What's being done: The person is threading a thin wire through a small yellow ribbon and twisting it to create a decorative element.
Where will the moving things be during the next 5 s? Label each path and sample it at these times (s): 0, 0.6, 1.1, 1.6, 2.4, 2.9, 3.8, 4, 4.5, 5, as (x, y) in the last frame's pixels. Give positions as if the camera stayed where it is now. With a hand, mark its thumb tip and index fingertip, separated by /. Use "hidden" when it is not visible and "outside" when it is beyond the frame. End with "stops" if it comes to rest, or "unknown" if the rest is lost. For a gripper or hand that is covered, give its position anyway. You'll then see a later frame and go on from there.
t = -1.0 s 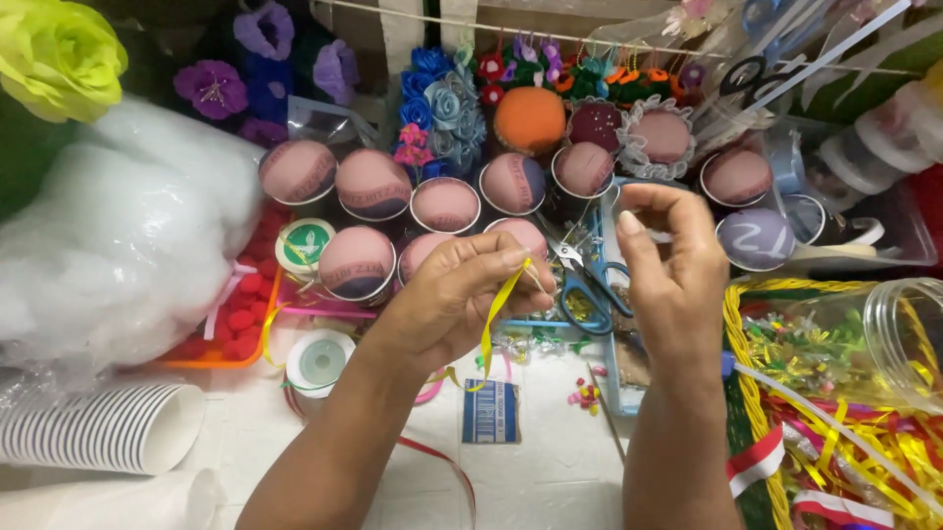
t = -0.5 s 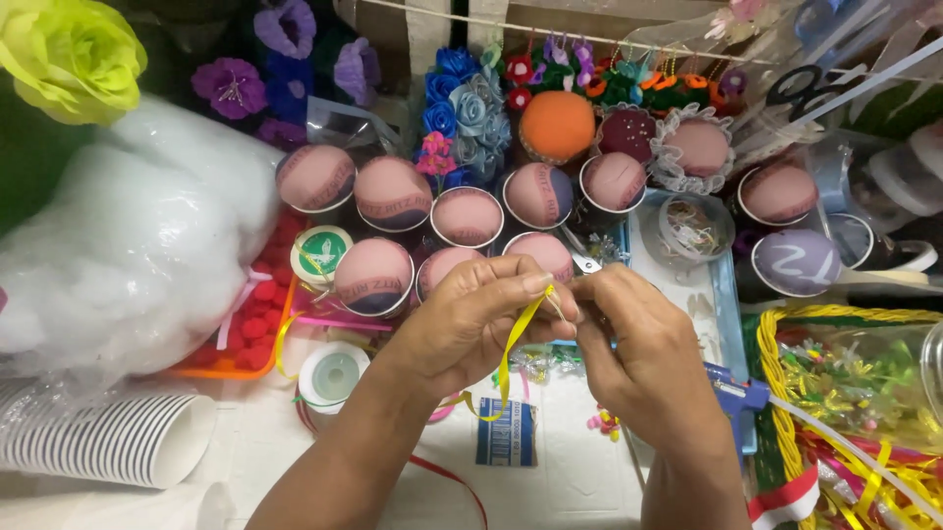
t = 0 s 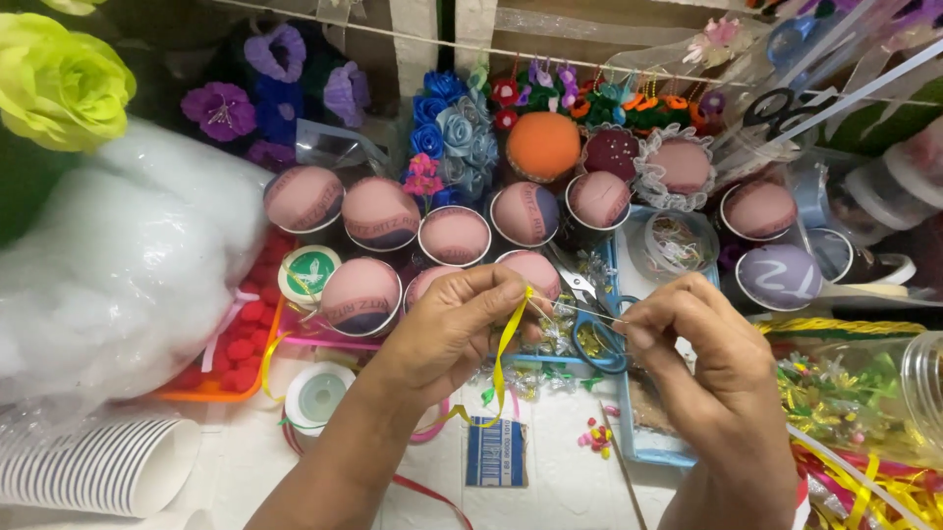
thin yellow ribbon: (505, 339) (508, 344) (520, 345) (526, 341) (533, 340) (532, 334) (540, 333) (540, 330) (548, 377) (552, 382)
thin thread-like wire: (586, 311) (603, 325) (561, 317) (560, 314) (561, 312) (556, 306) (556, 304) (556, 302) (570, 309) (584, 317)
left hand: (519, 286)/(538, 303) (530, 295)/(538, 314) (540, 297)/(548, 318) (541, 292)/(549, 318) (544, 295)/(552, 308) (536, 287)/(553, 300) (537, 289)/(550, 297) (542, 292)/(553, 299) (559, 312)/(570, 321) (571, 319)/(578, 329)
right hand: (634, 324)/(629, 336) (666, 310)/(653, 304) (577, 320)/(578, 331) (570, 320)/(572, 334) (570, 321)/(572, 334) (565, 308)/(558, 322) (565, 306)/(560, 328) (570, 303)/(558, 310) (568, 302)/(567, 313) (614, 284)/(595, 308)

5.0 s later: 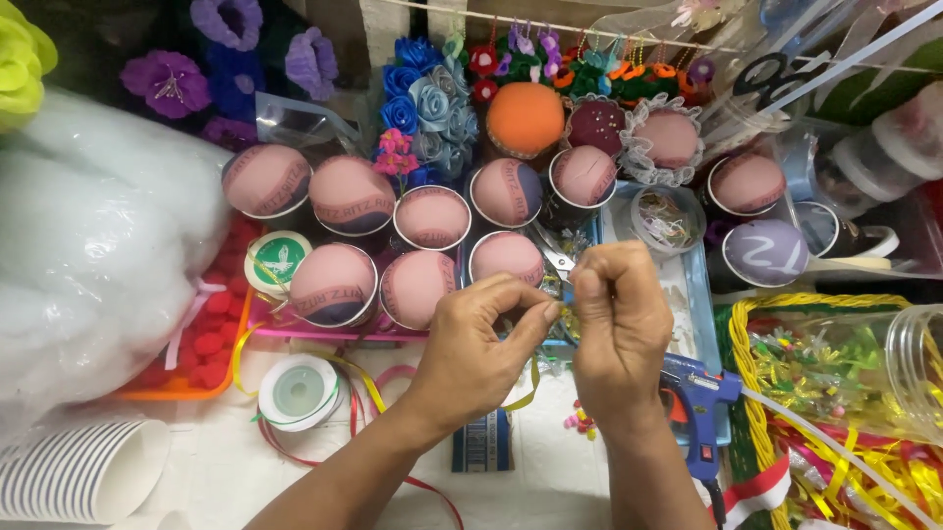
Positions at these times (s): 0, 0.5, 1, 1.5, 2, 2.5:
thin yellow ribbon: (535, 371) (512, 361) (469, 329) (471, 326) (489, 347) (477, 339)
thin thread-like wire: (567, 302) (656, 311) (698, 315) (684, 311) (566, 305) (536, 286)
left hand: (554, 304)/(561, 315) (532, 295)/(536, 306) (492, 271)/(497, 283) (490, 268)/(504, 283) (519, 294)/(520, 317) (509, 282)/(526, 299)
right hand: (598, 267)/(579, 293) (817, 259)/(811, 268) unknown

